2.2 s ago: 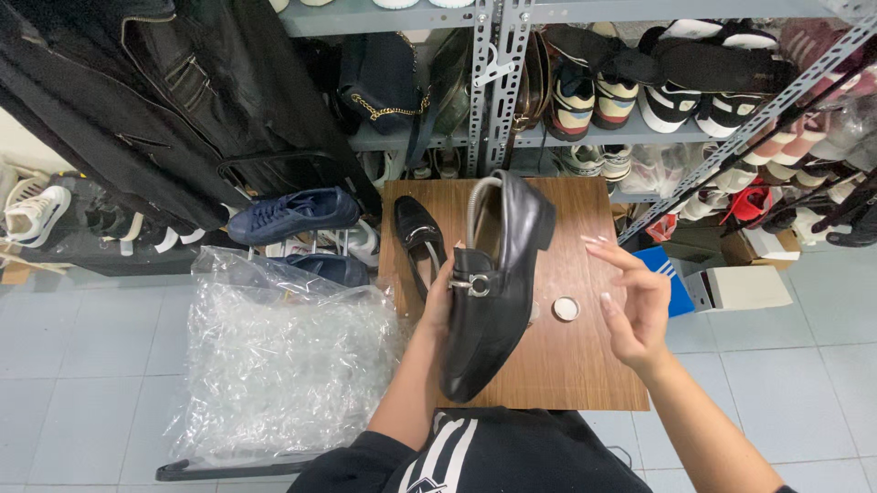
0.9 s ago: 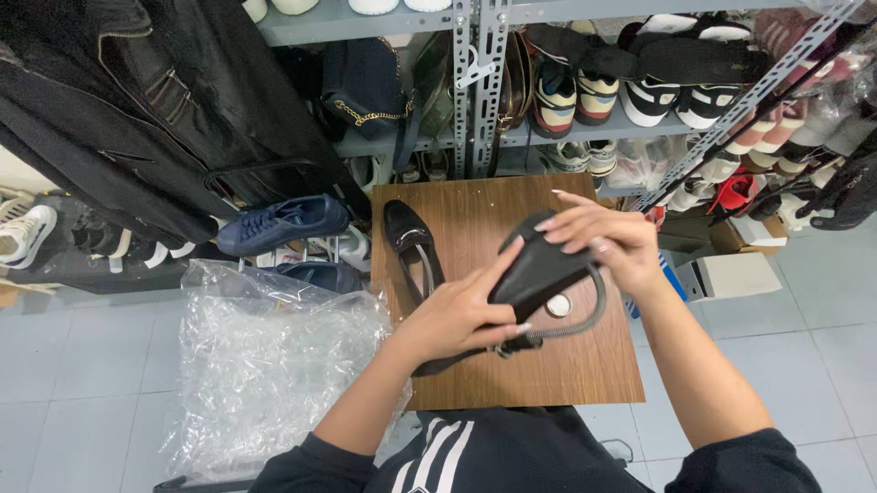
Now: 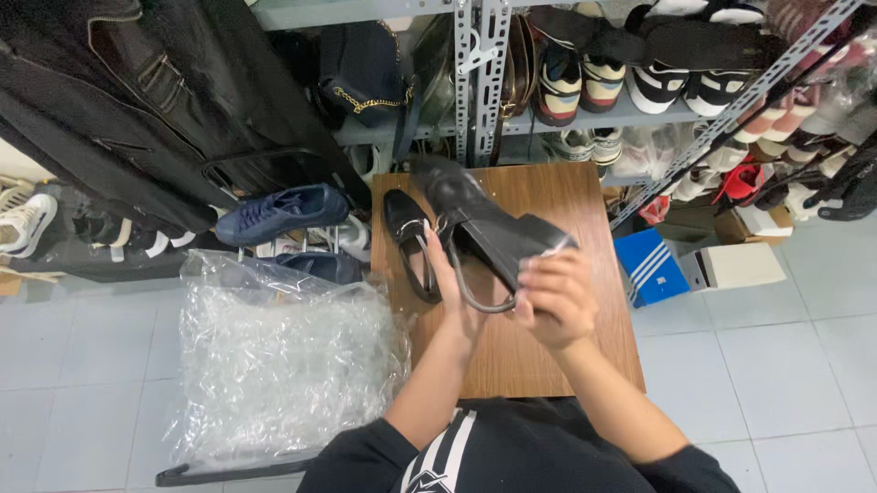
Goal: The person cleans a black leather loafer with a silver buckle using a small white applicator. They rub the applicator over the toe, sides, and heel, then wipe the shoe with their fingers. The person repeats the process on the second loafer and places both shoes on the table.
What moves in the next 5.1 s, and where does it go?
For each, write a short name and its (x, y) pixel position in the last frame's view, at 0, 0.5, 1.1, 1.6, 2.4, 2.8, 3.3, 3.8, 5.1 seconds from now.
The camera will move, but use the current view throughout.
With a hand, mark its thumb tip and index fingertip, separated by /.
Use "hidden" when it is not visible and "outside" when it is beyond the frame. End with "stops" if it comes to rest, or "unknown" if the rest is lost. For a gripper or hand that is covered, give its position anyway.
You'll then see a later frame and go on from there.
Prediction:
black leather loafer with silver buckle: (486, 230) (490, 240) (468, 231) (461, 216) (452, 209) (448, 212) (434, 209) (432, 214) (442, 219)
left hand: (431, 237)/(458, 211) (443, 228)/(466, 215) (417, 231)/(442, 216) (410, 220)/(433, 203) (419, 229)/(431, 207) (407, 225)/(430, 207) (403, 231)/(419, 208) (377, 222)/(400, 199) (382, 223)/(414, 199)
right hand: (524, 287)/(528, 294) (523, 316)/(524, 292) (560, 293)/(567, 294) (517, 331)/(533, 324) (491, 319)/(496, 287) (510, 334)/(501, 278) (503, 329)/(497, 273) (510, 334)/(502, 293) (509, 319)/(525, 278)

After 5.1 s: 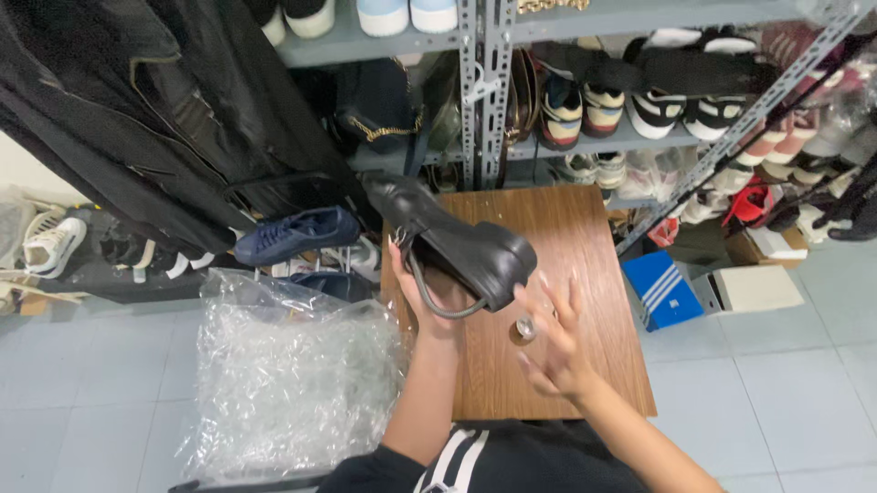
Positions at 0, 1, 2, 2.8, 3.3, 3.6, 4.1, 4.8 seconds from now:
black leather loafer with silver buckle: (449, 240) (456, 248) (467, 250) (486, 257) (489, 259) (496, 274) (497, 277) (462, 263)
left hand: (392, 243)/(423, 220) (407, 256)/(438, 233) (413, 251)/(441, 224) (429, 258)/(457, 239) (433, 257)/(463, 242) (447, 269)/(473, 256) (444, 274)/(474, 259) (414, 266)/(438, 249)
right hand: (515, 337)/(530, 296) (514, 308)/(509, 270) (531, 371)/(527, 362) (507, 318)/(527, 281) (510, 315)/(523, 285) (521, 315)/(527, 287) (520, 300)/(537, 261) (549, 289)/(560, 266)

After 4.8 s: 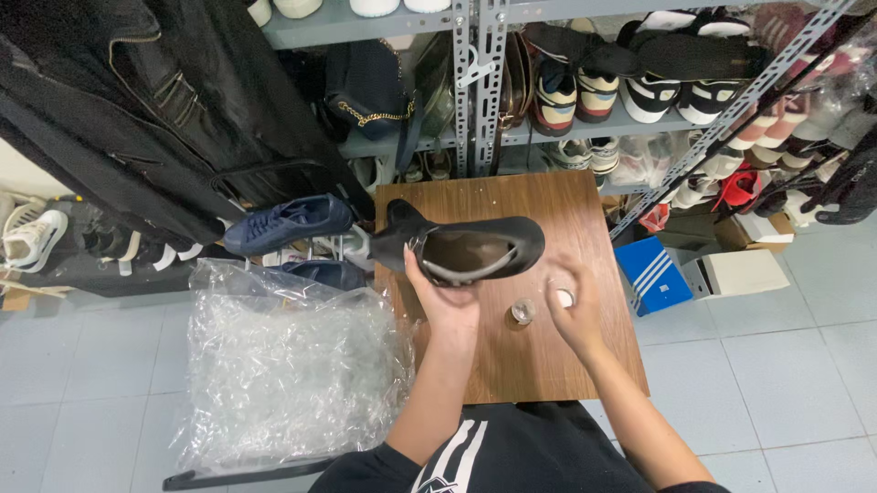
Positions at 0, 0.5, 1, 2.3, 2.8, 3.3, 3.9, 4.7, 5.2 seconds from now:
black leather loafer with silver buckle: (456, 251) (422, 256) (407, 258) (408, 258) (419, 256) (428, 254) (426, 253) (426, 250) (435, 243)
left hand: (408, 255)/(431, 237) (390, 263)/(401, 252) (394, 275)/(385, 265) (393, 276)/(383, 262) (393, 266)/(392, 251) (396, 261)/(409, 246) (399, 263)/(409, 247) (395, 259)/(409, 239) (408, 254)/(415, 235)
right hand: (544, 276)/(554, 252) (507, 318)/(515, 293) (571, 291)/(592, 296) (550, 288)/(567, 295) (540, 306)/(561, 310) (526, 306)/(549, 311) (551, 291)/(575, 295) (564, 297)/(586, 298) (560, 298)/(576, 297)

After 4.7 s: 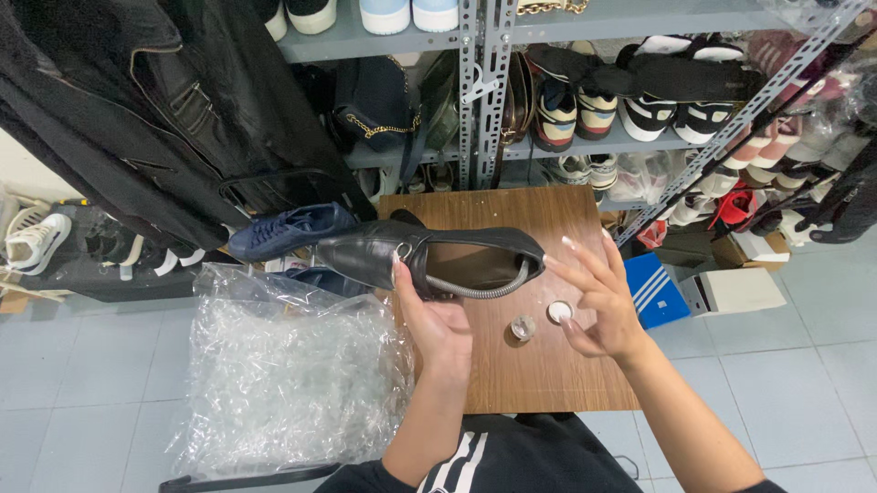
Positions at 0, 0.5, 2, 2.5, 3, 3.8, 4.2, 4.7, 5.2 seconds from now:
black leather loafer with silver buckle: (428, 259) (437, 252) (460, 231) (448, 223) (455, 210) (468, 211) (466, 224) (468, 238) (474, 240)
left hand: (397, 268)/(411, 248) (410, 262)/(417, 244) (404, 232)/(442, 214) (397, 232)/(421, 210) (409, 224)/(430, 206) (410, 202)/(439, 190) (420, 215)/(437, 209) (425, 222)/(447, 223) (446, 221)/(460, 222)
right hand: (563, 309)/(585, 309) (559, 309)/(575, 308) (545, 344)/(527, 285) (535, 350)/(516, 301) (525, 326)/(513, 267) (563, 348)/(545, 316) (534, 300)/(547, 253) (537, 286)/(540, 259) (528, 280)/(536, 260)

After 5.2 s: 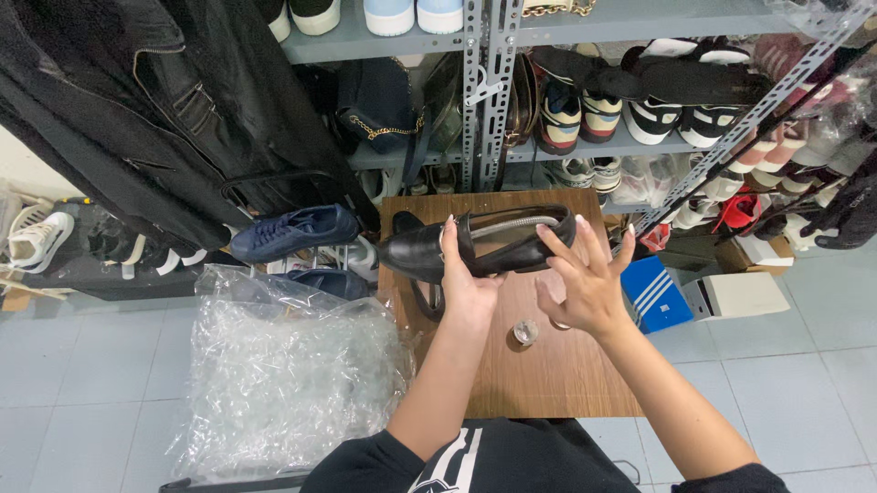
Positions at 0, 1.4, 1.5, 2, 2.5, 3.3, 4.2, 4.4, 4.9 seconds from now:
black leather loafer with silver buckle: (477, 242) (497, 263) (501, 276) (476, 279) (504, 295) (465, 260) stops
left hand: (449, 224)/(463, 224) (473, 279)/(474, 233) (476, 289)/(479, 241) (453, 291)/(457, 248) (510, 335)/(481, 259) (450, 253)/(446, 241) (436, 266)/(436, 242) (437, 268)/(440, 245) (430, 266)/(445, 250)
right hand: (530, 284)/(539, 264) (556, 358)/(545, 323) (566, 334)/(565, 292) (558, 320)/(547, 280) (539, 261)/(535, 236) (536, 326)/(541, 297) (553, 327)/(565, 308) (548, 329)/(563, 310) (541, 338)/(558, 349)

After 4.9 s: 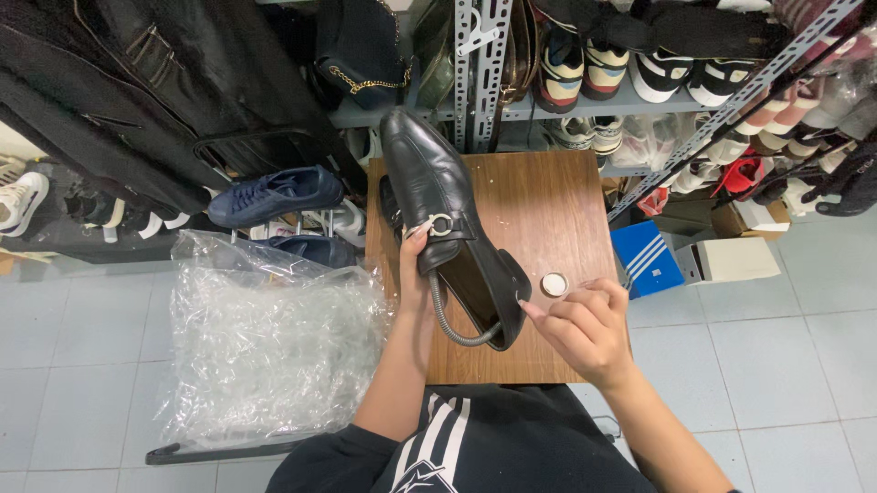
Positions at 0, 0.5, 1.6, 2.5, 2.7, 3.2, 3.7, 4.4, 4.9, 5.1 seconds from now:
black leather loafer with silver buckle: (452, 229) (442, 223) (457, 228) (476, 221) (482, 223) (492, 237) (499, 247) (502, 243) (514, 244) (508, 238)
left hand: (419, 232)/(435, 215) (405, 231)/(430, 214) (409, 218)/(440, 205) (433, 197)/(469, 193) (435, 197)/(469, 191) (451, 200)/(480, 199) (461, 227)/(500, 224) (523, 271)/(478, 195) (528, 289)/(477, 203) (517, 281)/(466, 201)
right hand: (531, 307)/(547, 319) (539, 327)/(530, 303) (540, 326)/(537, 307) (531, 361)/(498, 337) (530, 303)/(537, 288) (530, 292)/(537, 287) (530, 312)/(539, 300) (580, 274)/(588, 252) (510, 262)/(529, 249) (506, 278)/(489, 259)

